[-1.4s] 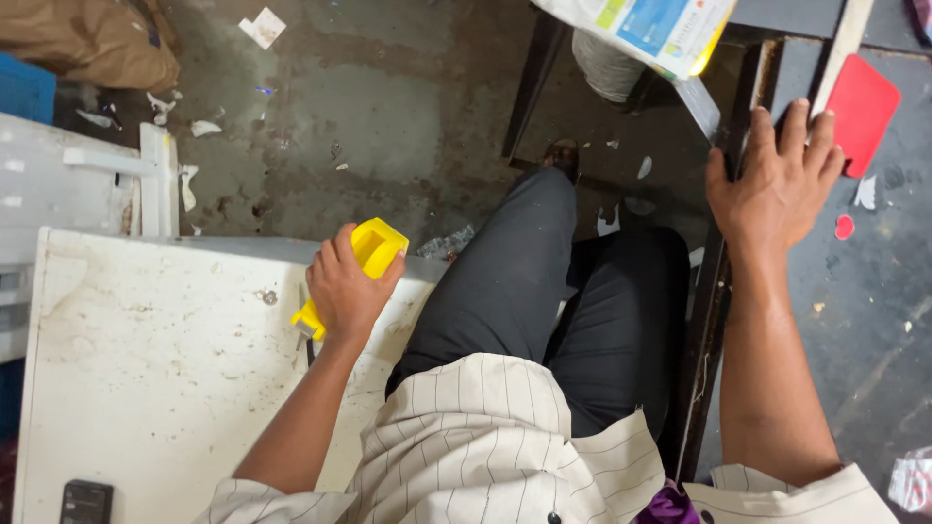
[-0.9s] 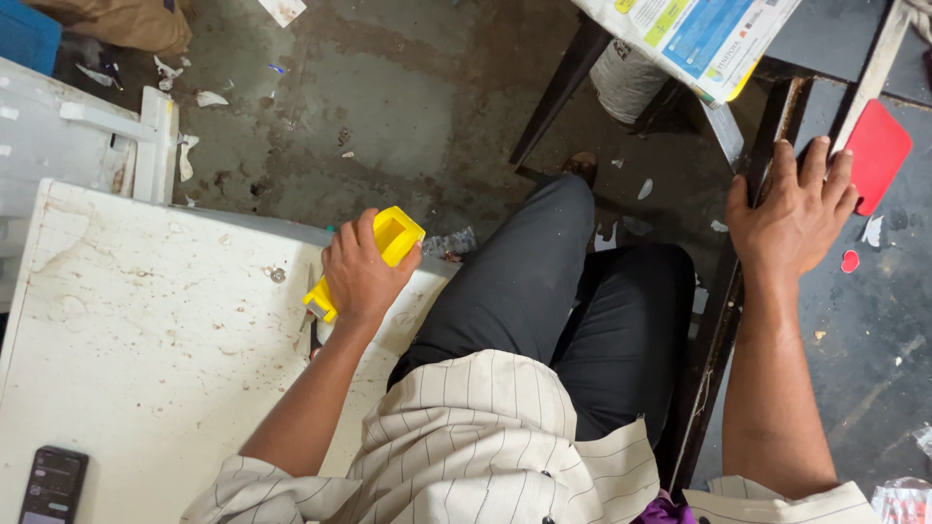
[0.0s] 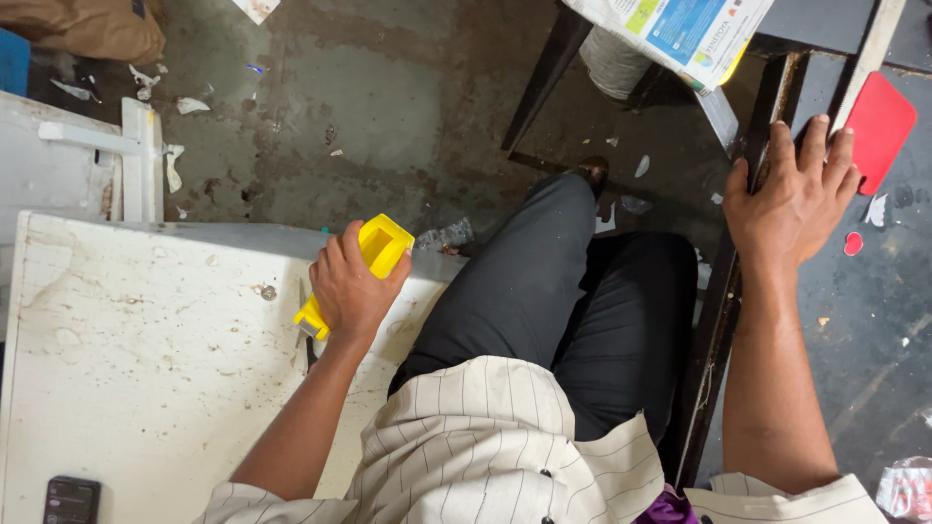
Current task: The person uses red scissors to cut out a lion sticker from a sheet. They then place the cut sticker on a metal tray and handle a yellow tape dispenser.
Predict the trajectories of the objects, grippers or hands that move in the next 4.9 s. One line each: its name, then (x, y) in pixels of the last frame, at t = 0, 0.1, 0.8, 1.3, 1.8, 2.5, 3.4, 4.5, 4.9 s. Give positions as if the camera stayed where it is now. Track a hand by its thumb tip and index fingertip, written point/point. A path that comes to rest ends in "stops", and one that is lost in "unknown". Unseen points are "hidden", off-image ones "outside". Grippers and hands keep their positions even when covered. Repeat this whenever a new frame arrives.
yellow tape dispenser: (358, 272) (360, 272) (356, 278) (356, 274) (357, 262) (355, 255) (360, 254) (367, 249) (367, 248)
left hand: (405, 252)/(358, 222) (405, 252)/(359, 224) (405, 256)/(359, 225) (405, 253)/(360, 222) (408, 239)/(362, 213) (407, 234)/(360, 209) (405, 229)/(362, 207) stops
right hand: (751, 179)/(781, 137) (752, 178)/(782, 135) (761, 188)/(795, 148) (784, 194)/(809, 152) (473, 112)/(480, 92) (396, 197)/(394, 192) (408, 210)/(403, 203) (413, 208)/(409, 202) (415, 207)/(411, 207)

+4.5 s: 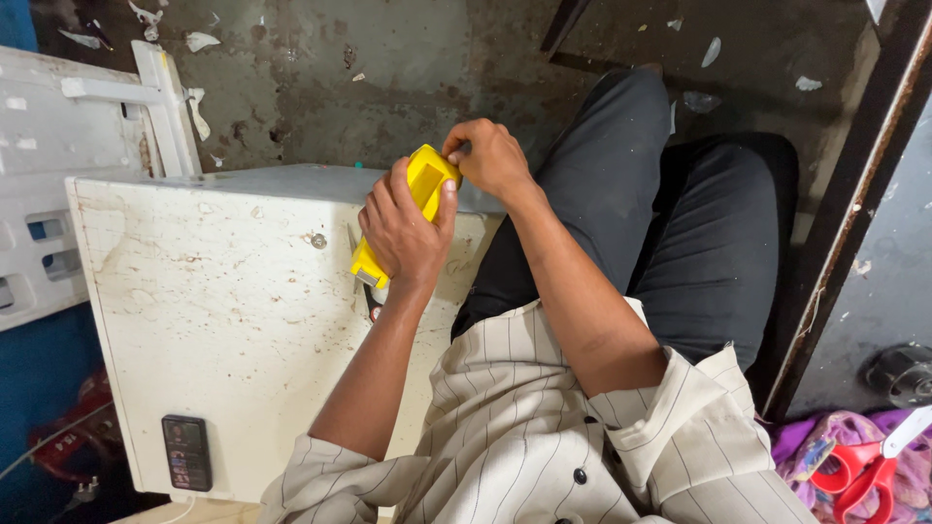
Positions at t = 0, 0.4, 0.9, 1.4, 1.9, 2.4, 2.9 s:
yellow tape dispenser: (409, 211) (409, 209) (414, 207) (418, 207) (425, 205) (419, 203) (427, 193)
left hand: (449, 181)/(403, 160) (450, 180)/(403, 159) (450, 180)/(404, 157) (451, 182)/(405, 160) (461, 181)/(412, 157) (458, 187)/(404, 156) (468, 169)/(421, 131)
right hand: (453, 156)/(447, 148) (454, 153)/(450, 153) (443, 128)/(440, 132) (449, 125)/(446, 121) (463, 114)/(475, 103) (624, 3)/(600, 3) outside

